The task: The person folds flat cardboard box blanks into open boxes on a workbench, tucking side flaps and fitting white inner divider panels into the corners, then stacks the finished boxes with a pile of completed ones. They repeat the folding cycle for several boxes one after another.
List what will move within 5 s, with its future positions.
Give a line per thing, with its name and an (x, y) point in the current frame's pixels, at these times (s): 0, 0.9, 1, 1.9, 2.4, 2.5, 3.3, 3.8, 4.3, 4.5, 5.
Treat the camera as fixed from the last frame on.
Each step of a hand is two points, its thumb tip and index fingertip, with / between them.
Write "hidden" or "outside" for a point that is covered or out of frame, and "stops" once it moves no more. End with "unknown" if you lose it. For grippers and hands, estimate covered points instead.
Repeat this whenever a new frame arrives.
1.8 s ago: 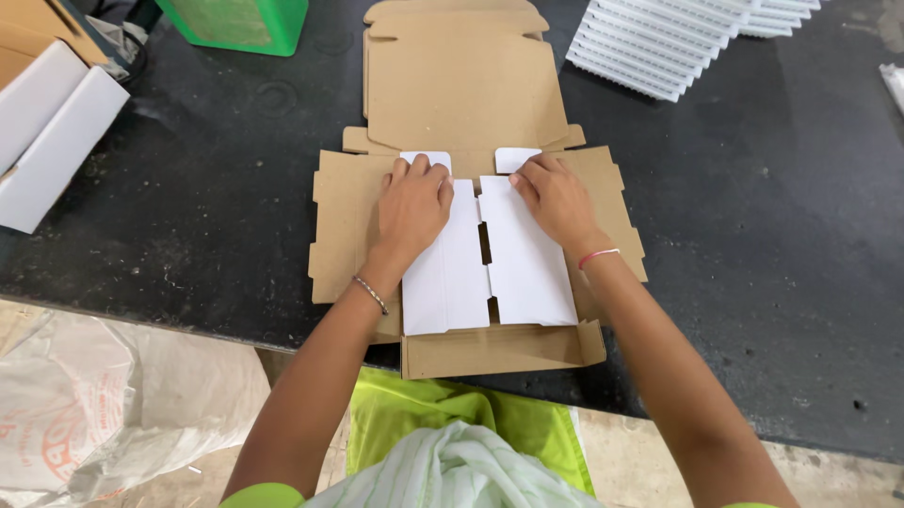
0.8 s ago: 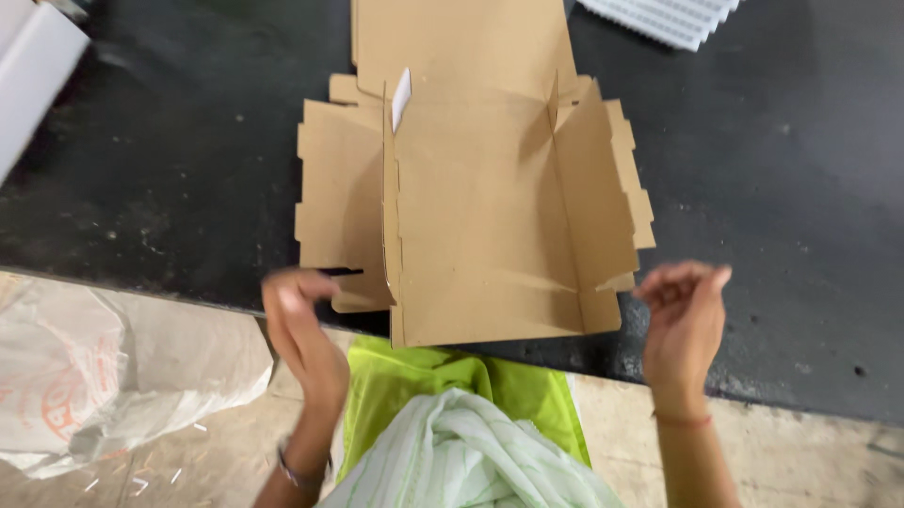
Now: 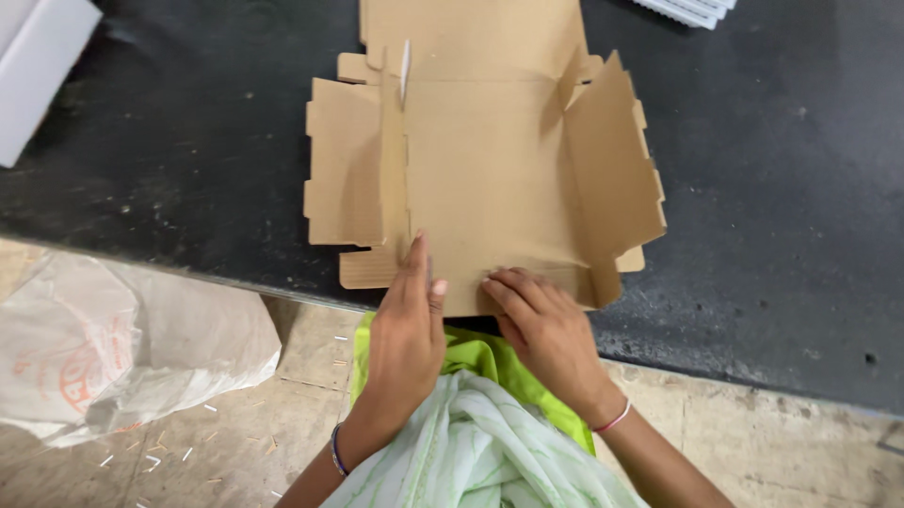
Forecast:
brown and white cardboard box: (487, 155) (477, 165) (479, 153) (445, 223) (418, 196) (417, 194) (419, 208) (397, 214) (328, 233) (341, 225) (361, 268)
left hand: (444, 280)/(424, 229) (292, 13)/(373, 53) (279, 36)/(371, 84) (332, 206)/(291, 137) (322, 188)/(280, 140) (322, 191)/(255, 138) (390, 361)/(370, 305) (286, 289)/(294, 277) (299, 438)/(330, 427) (270, 437)/(298, 433) outside/(263, 425)
right hand: (499, 318)/(487, 281) (529, 350)/(499, 334) (516, 345)/(490, 332) (439, 430)/(376, 418) (332, 406)/(358, 355) (298, 396)/(334, 327) (392, 352)/(430, 352) (310, 452)/(347, 423) (604, 315)/(571, 258) (604, 337)/(551, 313) (497, 463)/(462, 412)

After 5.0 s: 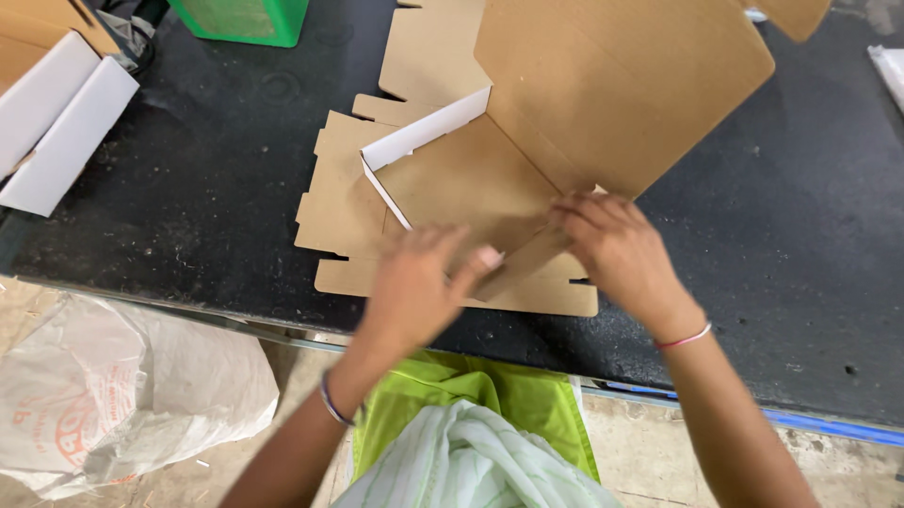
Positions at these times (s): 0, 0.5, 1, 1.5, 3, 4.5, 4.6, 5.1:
brown and white cardboard box: (508, 152) (502, 168) (511, 160) (509, 155) (538, 146) outside stops
brown and white cardboard box: (346, 190) (346, 190) (346, 190) (346, 190) (346, 190) (512, 182) (513, 176) (515, 168)
left hand: (488, 257)/(461, 232) (489, 289)/(473, 280) (474, 287)/(473, 265) (468, 257)/(444, 261) (538, 248)/(526, 246) (360, 212)/(336, 189) (381, 233)/(352, 200) (396, 249)/(360, 221)
right hand: (575, 245)/(559, 215) (561, 245)/(542, 225) (570, 240)/(550, 213) (559, 214)/(545, 210) (545, 251)/(563, 223) (530, 277)/(532, 246) (539, 258)/(536, 232) (493, 292)/(486, 239)

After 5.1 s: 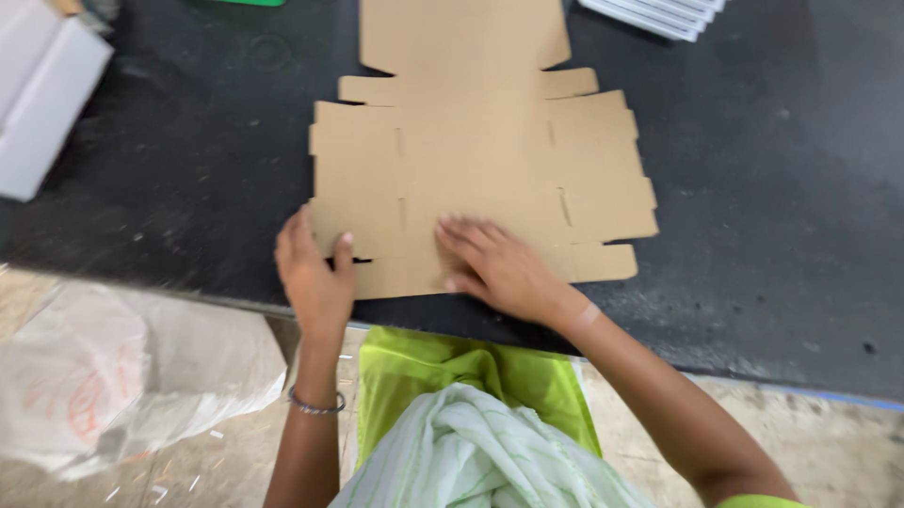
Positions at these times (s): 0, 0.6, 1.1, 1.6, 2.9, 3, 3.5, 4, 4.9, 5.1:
brown and white cardboard box: (473, 148) (477, 150) (475, 149) (457, 141) (448, 149) (449, 146) (476, 164) (492, 164) (510, 170) (523, 175)
left hand: (347, 237)/(305, 207) (349, 243)/(302, 214) (348, 256)/(296, 224) (315, 253)/(251, 218) (305, 275)/(235, 240) (305, 281)/(235, 244) (315, 318)/(236, 281) (293, 335)/(218, 294) (269, 358)/(204, 303) (237, 374)/(171, 317)
right hand: (447, 285)/(440, 227) (595, 240)/(614, 201) (631, 311)/(641, 303) (547, 238)/(550, 206) (548, 243)/(558, 237) (559, 257)/(574, 246) (814, 383)/(823, 346) (744, 294)/(779, 247) (807, 316)/(820, 266) (872, 317)/(873, 265)

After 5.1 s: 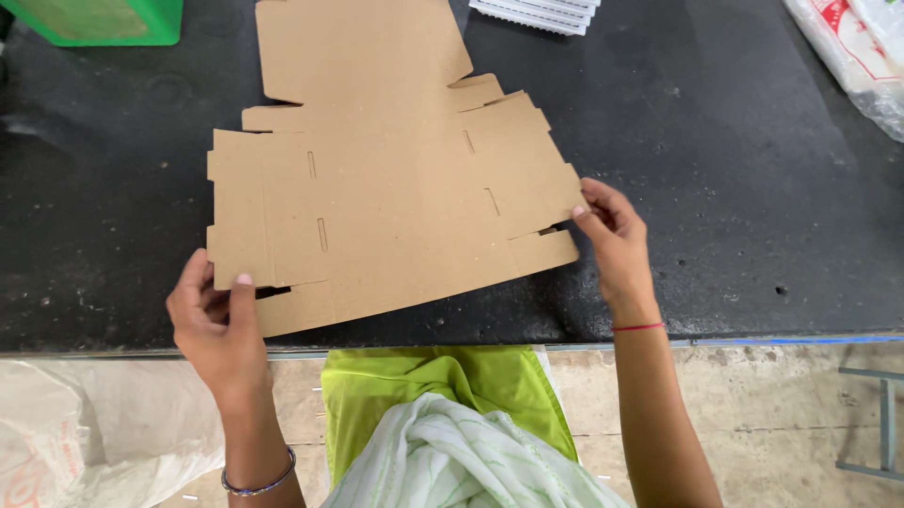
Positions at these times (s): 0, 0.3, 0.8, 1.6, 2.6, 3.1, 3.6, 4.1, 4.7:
brown and white cardboard box: (391, 162) (394, 164) (390, 167) (454, 138) (454, 139) (462, 141) (465, 155) (462, 160) (461, 162)
left hand: (246, 281)/(208, 254) (279, 285)/(273, 263) (284, 293)/(248, 268) (346, 332)/(298, 225) (450, 252)/(418, 202) (432, 195)/(404, 179) (368, 106)/(385, 127) (445, 149)/(418, 125) (413, 101)/(403, 114)
right hand: (578, 209)/(583, 183) (570, 207)/(563, 190) (562, 217)/(580, 184) (628, 207)/(620, 181) (505, 237)/(521, 182) (539, 164)/(521, 163) (545, 116)/(551, 93) (504, 144)/(513, 106) (490, 95)/(491, 104)

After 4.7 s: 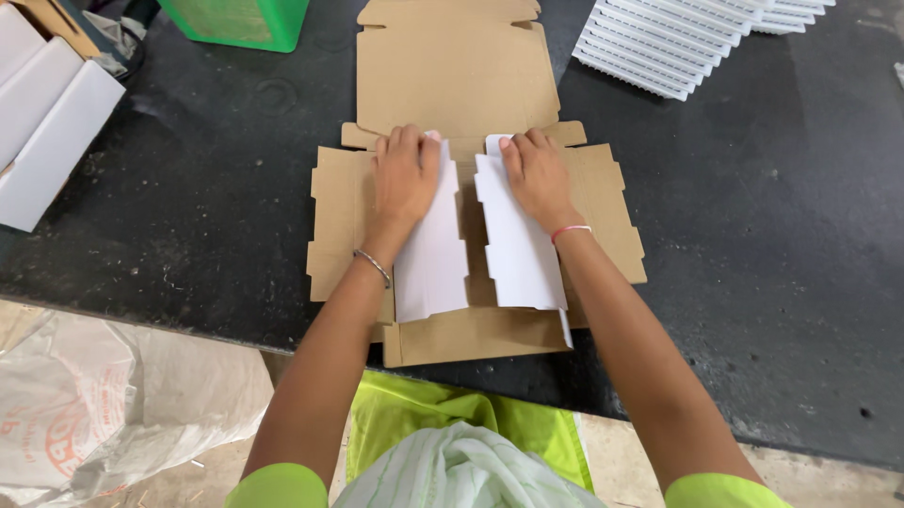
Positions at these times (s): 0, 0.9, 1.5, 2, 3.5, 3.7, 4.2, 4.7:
brown and white cardboard box: (469, 198) (477, 232) (472, 236) (475, 193) (487, 196) (478, 199) (493, 198) (504, 198)
left hand: (435, 138)/(426, 146) (395, 386)/(388, 362) (424, 334)/(416, 294) (327, 116)/(368, 109) (427, 185)/(384, 137) (416, 190)/(378, 137) (440, 220)/(387, 201) (504, 279)/(489, 260)
right hand: (506, 143)/(509, 149) (668, 351)/(625, 335) (482, 386)/(479, 346) (496, 296)/(496, 291) (467, 318)/(485, 309) (463, 320)/(476, 309) (494, 298)/(496, 286) (516, 291)/(533, 289)

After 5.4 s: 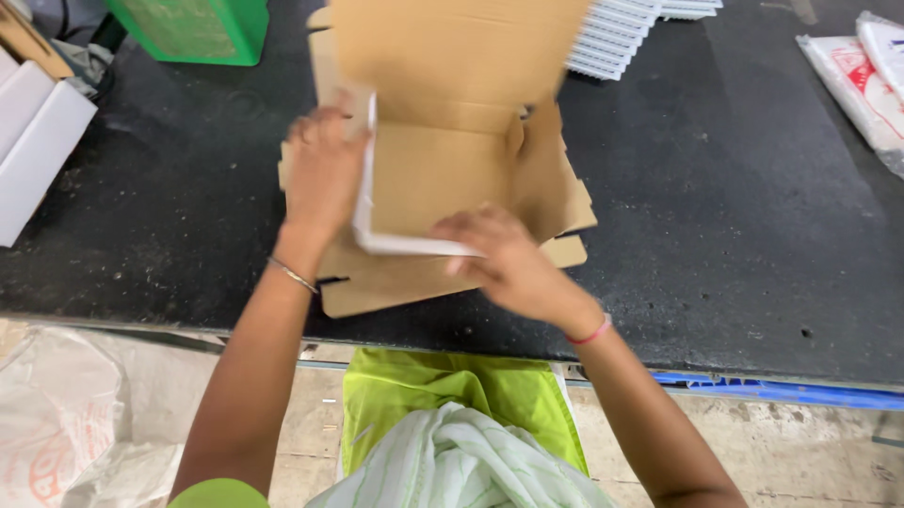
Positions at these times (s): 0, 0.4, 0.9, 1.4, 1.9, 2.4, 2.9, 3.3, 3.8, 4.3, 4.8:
brown and white cardboard box: (449, 148) (439, 140) (443, 159) (444, 155) (447, 143) (446, 157) (451, 155) (410, 156) outside outside (7, 72)
flat brown cardboard box blank: (395, 275) (395, 275) (395, 275) (395, 275) (395, 275) (395, 275) (395, 275) (395, 275) (395, 275) (395, 275) (423, 192)
left hand: (358, 160)/(372, 135) (445, 204)/(431, 217) (453, 274)/(429, 245) (440, 256)/(424, 260) (420, 231)/(418, 183) (455, 241)/(442, 237) (464, 237)/(445, 239) (421, 256)/(420, 247) outside outside (289, 232)/(278, 213)
right hand: (475, 264)/(453, 232) (531, 174)/(508, 149) (525, 220)/(496, 193) (511, 211)/(489, 203) (492, 186)/(457, 159) (474, 241)/(472, 214) (463, 247)/(478, 218) (449, 263)/(441, 225) (458, 281)/(455, 247) (447, 283)/(445, 255) (534, 252)/(535, 228)

